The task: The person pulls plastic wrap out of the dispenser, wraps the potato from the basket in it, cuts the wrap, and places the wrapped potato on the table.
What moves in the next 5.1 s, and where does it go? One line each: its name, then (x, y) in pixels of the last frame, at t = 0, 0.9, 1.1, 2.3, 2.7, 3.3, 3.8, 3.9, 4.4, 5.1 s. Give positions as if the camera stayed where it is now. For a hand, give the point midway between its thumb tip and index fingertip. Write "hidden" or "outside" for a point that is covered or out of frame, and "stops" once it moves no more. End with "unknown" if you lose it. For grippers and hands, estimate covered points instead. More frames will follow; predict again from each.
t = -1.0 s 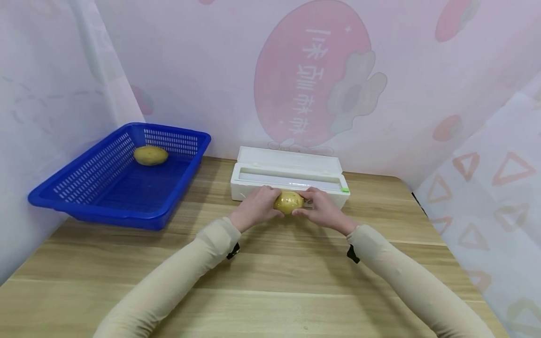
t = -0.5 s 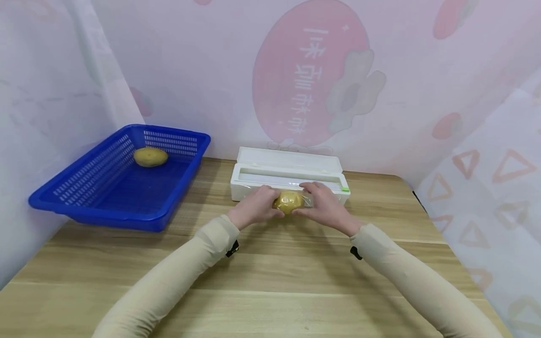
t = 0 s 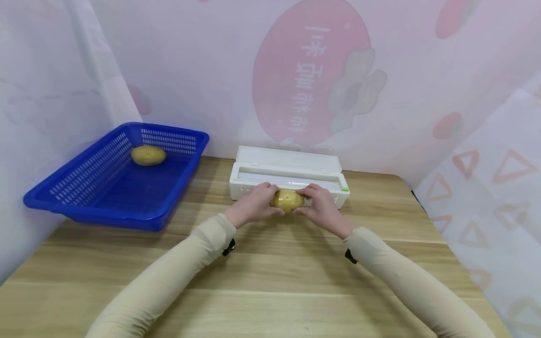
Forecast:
yellow potato: (287, 201) (289, 202) (290, 204) (289, 207) (292, 208) (298, 209) stops
clear plastic wrap sheet: (289, 196) (290, 198) (290, 199) (299, 205) (299, 205) (305, 207) (312, 213) stops
left hand: (272, 204) (271, 206) (271, 207) (268, 207) (269, 207) (282, 199) (317, 193) (321, 192) (330, 187) (336, 190)
right hand: (284, 202) (283, 203) (285, 203) (322, 184) (325, 188) stops

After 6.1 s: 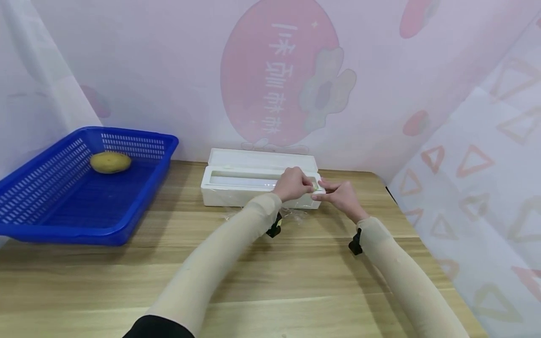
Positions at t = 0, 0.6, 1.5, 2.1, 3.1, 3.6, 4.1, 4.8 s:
clear plastic wrap sheet: (291, 215) (291, 215) (291, 215) (291, 215) (291, 215) (291, 215) (291, 215) (275, 199)
green slide cutter: (314, 188) (282, 186) (233, 184) (219, 183) (212, 180) stops
left hand: (303, 189) (272, 188) (223, 184) (207, 182) (200, 180) (203, 181) (205, 190) (209, 190)

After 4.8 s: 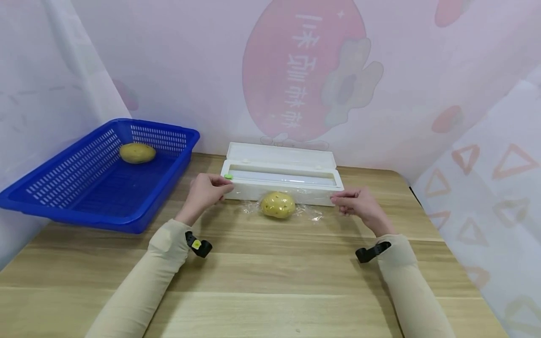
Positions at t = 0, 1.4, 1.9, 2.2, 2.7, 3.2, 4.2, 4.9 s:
clear plastic wrap sheet: (281, 202) (280, 205) (282, 208) (281, 209) (280, 208) (285, 205) (289, 226) (281, 230)
left hand: (224, 186) (224, 185) (227, 201) (225, 204) (223, 203) (257, 191) (270, 206) (274, 214)
right hand: (321, 199) (320, 212) (316, 215) (315, 214) (313, 215) (303, 190) (274, 206) (270, 210)

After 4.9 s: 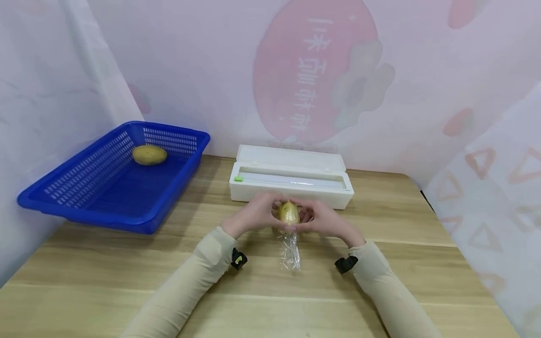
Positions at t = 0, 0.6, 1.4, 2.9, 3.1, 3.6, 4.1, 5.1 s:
yellow potato: (289, 214) (289, 215) (295, 214) (299, 215) (299, 217) (300, 224) (300, 227) (299, 229)
clear plastic wrap sheet: (290, 233) (290, 234) (299, 231) (303, 223) (304, 223) (304, 222) (302, 224) (300, 228)
left hand: (282, 216) (282, 218) (272, 223) (291, 234) (294, 229) (295, 222) (291, 223) (289, 216)
right hand: (279, 213) (278, 214) (298, 226) (297, 224) (298, 222) (295, 230) (293, 224) (289, 222)

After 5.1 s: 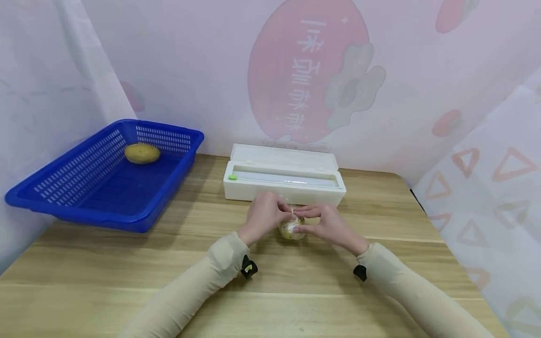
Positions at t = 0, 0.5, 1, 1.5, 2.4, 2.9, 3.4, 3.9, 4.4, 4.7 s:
yellow potato: (292, 227) (294, 228) (293, 227) (294, 228) (293, 227) (293, 227) (289, 228) (290, 235) (290, 240) (291, 243)
clear plastic wrap sheet: (293, 225) (295, 226) (294, 226) (294, 227) (294, 226) (294, 226) (287, 227) (296, 238) (294, 241) (301, 246)
left hand: (283, 214) (286, 223) (286, 225) (285, 229) (284, 223) (283, 222) (273, 218) (273, 215) (280, 222) (288, 248)
right hand: (283, 220) (286, 215) (288, 209) (285, 213) (286, 213) (287, 217) (283, 220) stops

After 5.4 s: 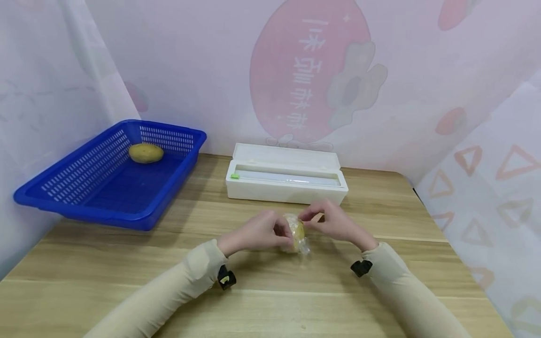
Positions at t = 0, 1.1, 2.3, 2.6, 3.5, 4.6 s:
clear plastic wrap sheet: (297, 236) (290, 231) stops
left hand: (281, 242) (276, 230) (279, 228) (280, 228) (274, 228) (273, 233)
right hand: (290, 223) (288, 229) (288, 228) (286, 226) (281, 232) (281, 228)

